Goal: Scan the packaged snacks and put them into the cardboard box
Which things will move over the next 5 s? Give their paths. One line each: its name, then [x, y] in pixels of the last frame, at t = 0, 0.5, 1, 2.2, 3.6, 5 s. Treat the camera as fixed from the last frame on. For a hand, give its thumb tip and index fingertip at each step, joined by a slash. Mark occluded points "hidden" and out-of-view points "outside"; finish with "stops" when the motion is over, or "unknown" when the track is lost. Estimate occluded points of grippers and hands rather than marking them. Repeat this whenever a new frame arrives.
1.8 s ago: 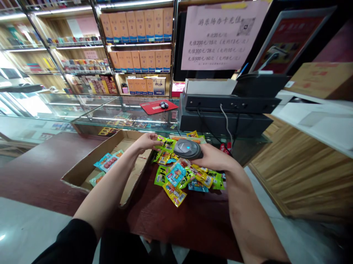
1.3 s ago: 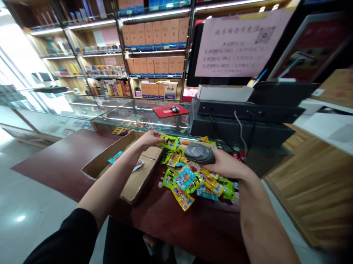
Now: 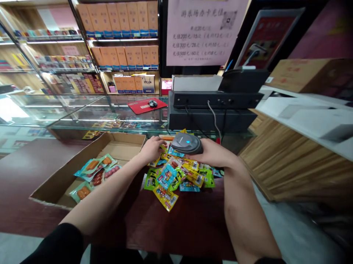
grey barcode scanner: [186, 144] [182, 146] [181, 147] [173, 153] [183, 147] [180, 148]
green snack packet: [156, 158] [155, 159] [156, 144] [114, 153] stops
blue snack packet: [167, 176] [167, 176] [167, 176] [167, 176] [168, 177] [159, 144]
left hand: [164, 149]/[166, 146] [156, 152]/[160, 151] [154, 146]/[150, 142] [87, 142]/[87, 144] [173, 180]/[174, 162] [159, 143]/[152, 141]
right hand: [188, 157]/[180, 145] [184, 159]/[177, 147] [181, 161]/[173, 145] [173, 166]/[166, 156] [184, 159]/[179, 150] [182, 161]/[175, 147]

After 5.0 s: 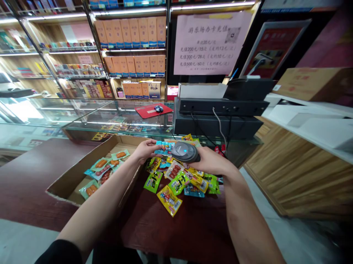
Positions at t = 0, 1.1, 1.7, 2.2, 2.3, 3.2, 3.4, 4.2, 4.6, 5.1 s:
grey barcode scanner: [185, 152] [173, 157] [190, 151] [190, 151] [190, 151] [188, 151] [189, 151] [187, 152] [187, 151] [181, 155]
blue snack packet: [164, 147] [118, 142] [120, 168] [120, 168] [120, 168] [120, 168] [120, 168] [120, 168] [120, 168] hidden
yellow packet of red meat snack: [174, 171] [174, 171] [174, 171] [173, 172] [173, 172] [172, 154] [166, 165] [166, 177] [167, 164] [163, 146]
left hand: [165, 146]/[158, 144] [117, 138]/[113, 138] [180, 162]/[177, 158] [181, 173]/[182, 163] [177, 173]/[178, 162] [174, 150]/[169, 150] [167, 160]/[170, 155] [165, 182]/[169, 172] [167, 168]/[168, 162] [166, 146]/[159, 143]
right hand: [187, 164]/[180, 151] [175, 169]/[170, 160] [190, 163]/[184, 151] [191, 162]/[187, 155] [190, 162]/[187, 154] [190, 163]/[185, 152] [189, 163]/[185, 153] [188, 164]/[184, 156] [189, 164]/[184, 153] [184, 166]/[178, 156]

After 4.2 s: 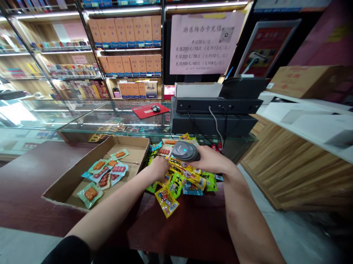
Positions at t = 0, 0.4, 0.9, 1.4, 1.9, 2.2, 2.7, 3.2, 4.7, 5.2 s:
grey barcode scanner: [185, 151] [185, 150] [179, 154] [178, 153] [165, 159] [174, 152] [183, 146] [174, 155] [180, 149] [192, 142]
yellow packet of red meat snack: [165, 176] [166, 163] [161, 146] [158, 144] [107, 170] [107, 170] [107, 170] [107, 170] hidden hidden
yellow snack packet: hidden hidden hidden hidden hidden hidden [154, 164] [156, 146] [108, 170] [108, 170]
left hand: [164, 181]/[168, 171] [166, 167]/[166, 161] [163, 146]/[157, 143] [156, 143]/[150, 140] [109, 148]/[103, 148] [149, 160]/[153, 156] [154, 165]/[156, 161] [157, 145]/[148, 144] [104, 143]/[100, 146] [173, 149]/[169, 148]
right hand: [186, 163]/[182, 155] [187, 163]/[182, 152] [182, 165]/[176, 156] [179, 165]/[175, 154] [165, 173]/[161, 161] [175, 165]/[170, 153] [182, 158]/[180, 149] [177, 166]/[171, 158] [178, 159]/[174, 150] [190, 153]/[187, 146]

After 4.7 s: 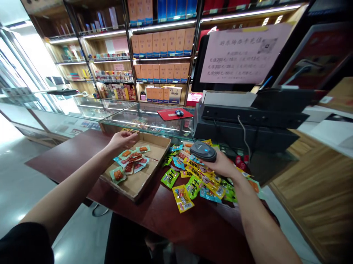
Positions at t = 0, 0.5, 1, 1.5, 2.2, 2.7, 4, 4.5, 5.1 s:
grey barcode scanner: [203, 152] [215, 148] [220, 147] [205, 152] [199, 154] [197, 154] [199, 153] [196, 155] [196, 156]
blue snack packet: [196, 160] [196, 160] [202, 159] [181, 145] [179, 147] [148, 142] [153, 156] stops
blue snack packet: [179, 163] [179, 163] [179, 163] [179, 163] [179, 163] [179, 163] [178, 159] [175, 149] [174, 150]
left hand: [139, 135]/[134, 138] [195, 152]/[190, 151] [200, 162]/[202, 155] [185, 146]/[179, 143] [183, 146]/[175, 142] [152, 137]/[146, 137] [179, 165]/[176, 157] [178, 147]/[174, 145] [177, 148]/[174, 147]
right hand: [200, 161]/[197, 152] [213, 158]/[209, 151] [219, 158]/[216, 153] [203, 162]/[199, 151] [199, 164]/[194, 154] [198, 165]/[192, 155] [200, 164]/[195, 155] [197, 166]/[192, 156] [196, 166]/[192, 157]

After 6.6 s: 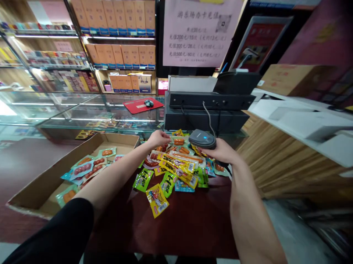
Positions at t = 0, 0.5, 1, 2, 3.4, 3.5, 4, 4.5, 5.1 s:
grey barcode scanner: [202, 139] [204, 140] [200, 141] [151, 157] [166, 152] [170, 149] [179, 150] [178, 152] [175, 158]
green snack packet: [179, 142] [177, 152] [181, 154] [134, 147] [98, 155] stops
green snack packet: [143, 179] [143, 179] [143, 179] [143, 179] [143, 179] [143, 179] [144, 180] [144, 178] [153, 154]
left hand: [174, 142]/[170, 140] [179, 147]/[173, 145] [179, 157]/[187, 151] [130, 147]/[128, 146] [147, 148]/[143, 145] [157, 152]/[152, 149] [144, 180]/[154, 171] [147, 176]/[148, 170] [153, 152]/[147, 150]
right hand: [200, 151]/[197, 145] [203, 151]/[199, 146] [200, 153]/[196, 146] [155, 168]/[153, 162] [166, 165]/[159, 148] [172, 163]/[164, 147] [181, 164]/[175, 156] [180, 165]/[171, 153] [181, 171]/[174, 165]

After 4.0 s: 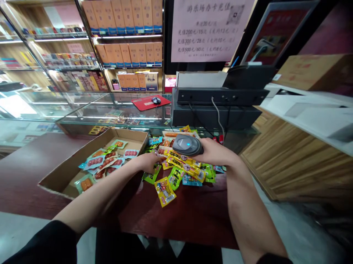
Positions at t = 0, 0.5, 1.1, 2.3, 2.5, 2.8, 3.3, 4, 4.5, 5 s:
grey barcode scanner: [187, 144] [186, 146] [183, 152] [166, 157] [173, 156] [195, 167] [187, 163] [177, 155] [173, 158] [151, 154]
green snack packet: [152, 173] [152, 171] [161, 149] [106, 176] stops
yellow snack packet: [165, 191] [165, 191] [165, 191] [165, 191] [165, 191] [165, 191] [166, 181] [157, 140] [148, 134] [88, 168]
left hand: [153, 172]/[162, 165] [155, 169]/[157, 164] [162, 146]/[155, 144] [112, 135]/[109, 139] [146, 147]/[143, 148] [168, 179]/[167, 171] [166, 181]/[163, 175] [156, 143]/[152, 138] [148, 135]/[143, 132] [81, 134]/[85, 133]
right hand: [189, 158]/[184, 150] [188, 159]/[180, 147] [189, 164]/[182, 159] [170, 169]/[163, 163] [175, 169]/[169, 160] [195, 182]/[189, 167] [185, 177]/[183, 163] [173, 166]/[175, 157] [173, 170]/[172, 163] [153, 167]/[151, 158]

